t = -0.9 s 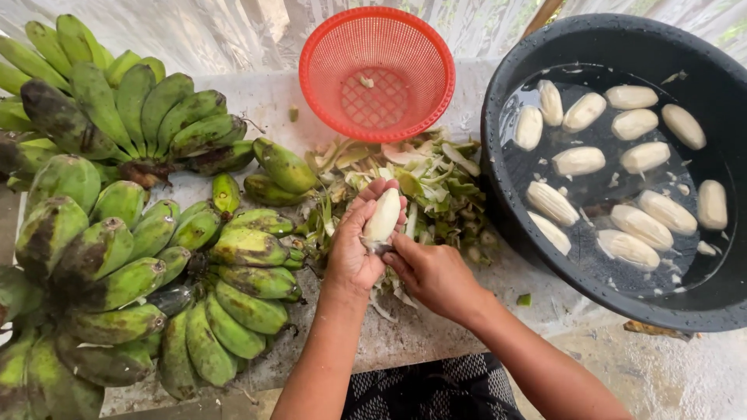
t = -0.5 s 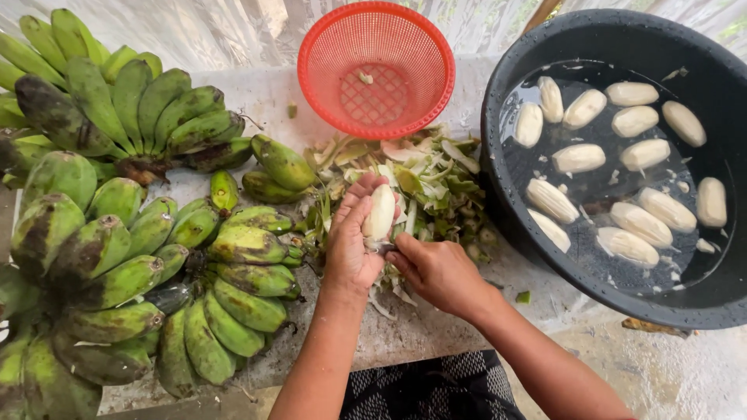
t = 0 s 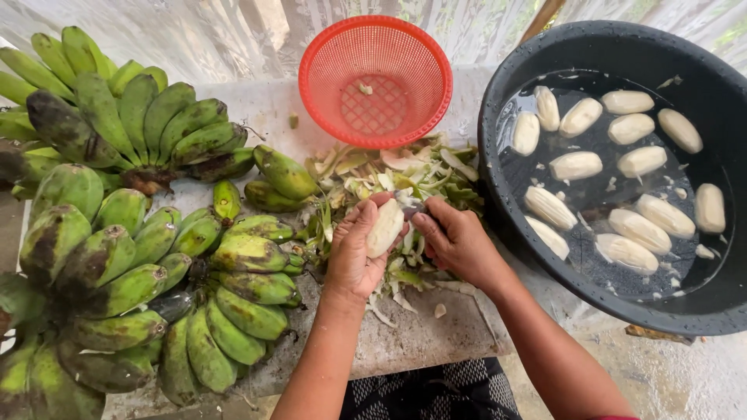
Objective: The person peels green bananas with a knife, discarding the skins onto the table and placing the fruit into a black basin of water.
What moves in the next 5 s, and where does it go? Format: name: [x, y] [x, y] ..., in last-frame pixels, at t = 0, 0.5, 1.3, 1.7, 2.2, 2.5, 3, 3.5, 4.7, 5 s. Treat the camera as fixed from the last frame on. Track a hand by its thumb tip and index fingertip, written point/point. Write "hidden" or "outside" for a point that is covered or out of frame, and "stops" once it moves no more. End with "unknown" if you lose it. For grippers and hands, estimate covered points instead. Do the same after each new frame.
peeled banana: [384, 228] [380, 228] [381, 225] [382, 227] [375, 227] [379, 220] [541, 154] [573, 198] stops
kitchen knife: [414, 210] [416, 213] [407, 211] [414, 210] [406, 231] [386, 258] [444, 315] [458, 319] [507, 265] [505, 281]
green banana: [286, 173] [286, 173] [286, 173] [286, 173] [286, 173] [286, 173] [286, 173] [309, 186] [450, 253] [447, 254]
green banana: [272, 197] [272, 197] [272, 197] [272, 197] [272, 197] [272, 197] [272, 197] hidden [326, 250] [308, 226]
green banana: hidden hidden hidden hidden hidden hidden hidden hidden [336, 205] [313, 210]
left hand: [368, 205]/[384, 197] [366, 214]/[374, 187] [353, 198]/[381, 189] [351, 200]/[368, 177] [328, 202]/[349, 175] [355, 202]/[365, 181] [546, 140]/[545, 96] [326, 162]/[289, 128] [336, 249]/[312, 220] [311, 249]/[320, 209]
right hand: [415, 218]/[426, 232] [417, 227]/[421, 240] [407, 224]/[419, 234] [414, 219]/[421, 233] [413, 245]/[408, 248] [389, 271]/[386, 253] [450, 258]/[431, 241] [470, 269]/[422, 259] [467, 264]/[476, 231] [455, 287]/[483, 257]

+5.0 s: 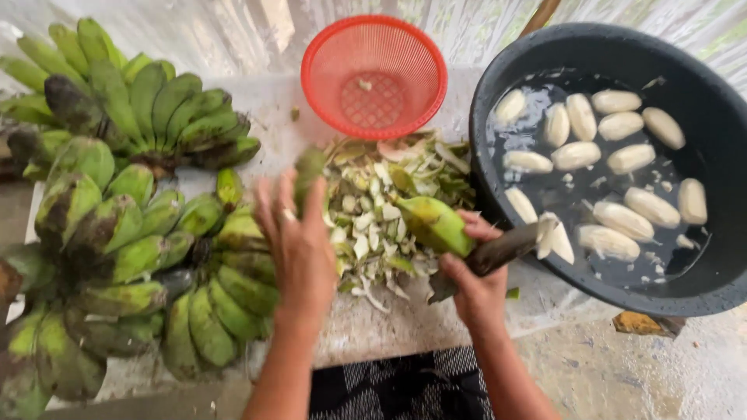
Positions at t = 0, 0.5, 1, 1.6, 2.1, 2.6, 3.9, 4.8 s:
kitchen knife: [490, 254] [434, 237] [393, 224] [386, 189] [445, 192] [446, 251] [439, 263] [375, 151]
green banana: [435, 224] [372, 212] [383, 199] [386, 190] [348, 196] [347, 145] [329, 128] [347, 138]
green banana: [307, 187] [334, 172] stops
left hand: [309, 222]/[318, 182] [393, 229]/[374, 192] [392, 224]/[385, 187] [375, 204]/[374, 184] [385, 204]/[362, 179] [333, 134]/[346, 128] [318, 129]/[330, 121] [351, 153]/[350, 130]
right hand: [444, 260]/[470, 232] [428, 249]/[419, 211] [399, 246]/[395, 190] [395, 209]/[392, 180] [446, 157]/[430, 159] [412, 198]/[452, 143] [423, 235]/[424, 205] [375, 164]/[381, 131]

